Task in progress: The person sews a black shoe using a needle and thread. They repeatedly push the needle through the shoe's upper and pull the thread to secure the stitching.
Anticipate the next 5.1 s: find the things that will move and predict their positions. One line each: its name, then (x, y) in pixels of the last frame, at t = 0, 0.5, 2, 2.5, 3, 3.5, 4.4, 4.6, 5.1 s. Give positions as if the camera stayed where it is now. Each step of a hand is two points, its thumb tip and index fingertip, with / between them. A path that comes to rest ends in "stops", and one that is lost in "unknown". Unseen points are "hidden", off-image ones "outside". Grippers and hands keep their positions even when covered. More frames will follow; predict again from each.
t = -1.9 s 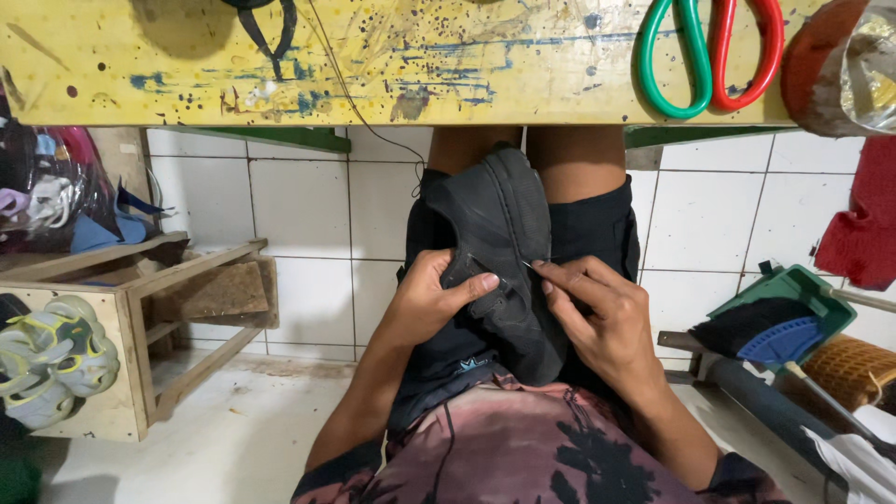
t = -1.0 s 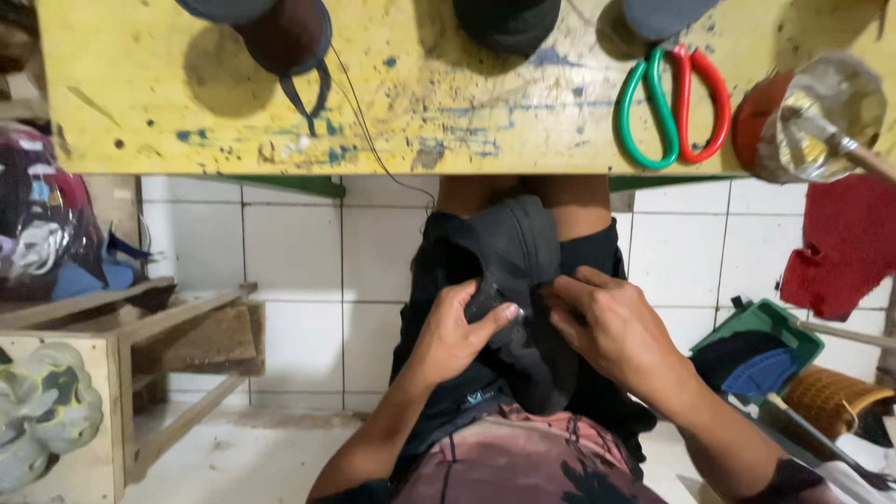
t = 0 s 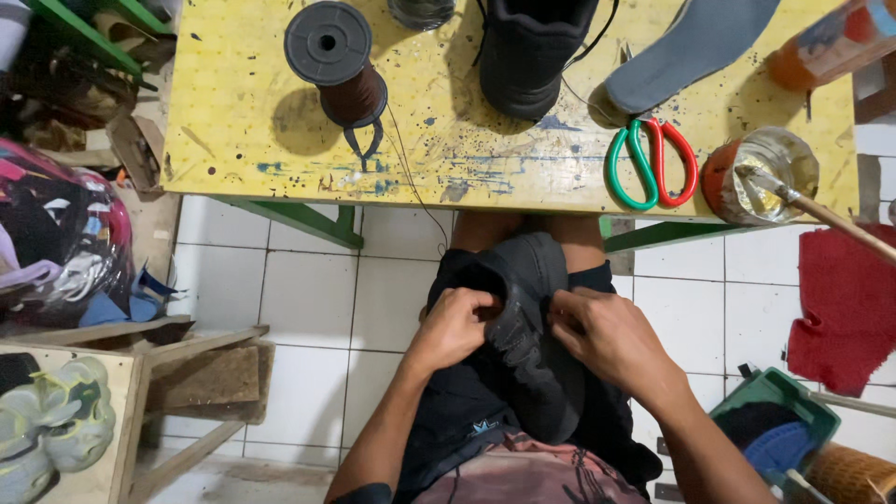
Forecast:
left hand: (507, 323)/(494, 326) (505, 288)/(513, 298) (526, 311)/(515, 325) (538, 309)/(519, 318) (526, 298)/(513, 305) (512, 291)/(515, 293) (512, 285)/(518, 282) (518, 297)/(523, 294) (530, 312)/(520, 328)

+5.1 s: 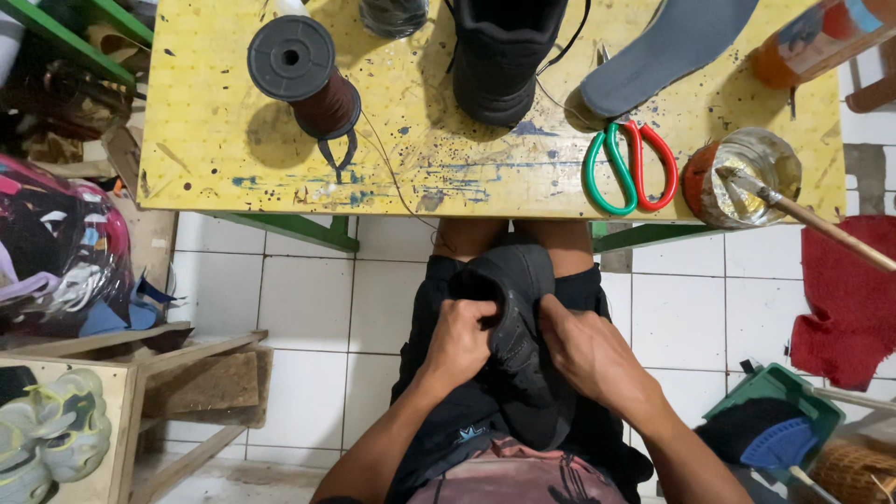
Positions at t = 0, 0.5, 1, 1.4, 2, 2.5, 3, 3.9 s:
left hand: (511, 322)/(501, 338) (516, 319)/(505, 334) (497, 320)/(472, 328) (504, 329)/(485, 332) (498, 331)/(473, 337) (497, 316)/(480, 335) (498, 314)/(468, 331) (427, 294)/(432, 311)
right hand: (550, 328)/(543, 326) (546, 328)/(549, 330) (566, 333)/(558, 338) (556, 328)/(548, 333) (564, 340)/(559, 333) (552, 319)/(549, 313) (621, 392)/(631, 388) (538, 353)/(563, 333)

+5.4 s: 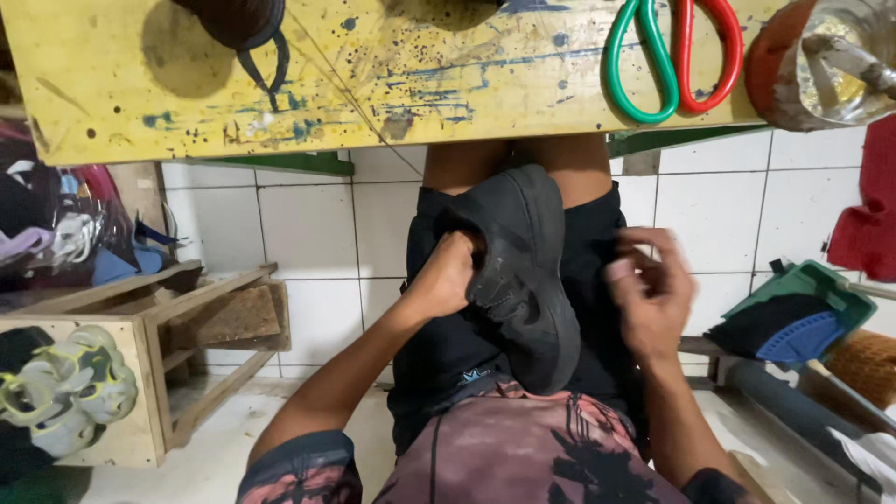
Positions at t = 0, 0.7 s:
right hand: (618, 259)/(626, 235) (559, 284)/(546, 271)

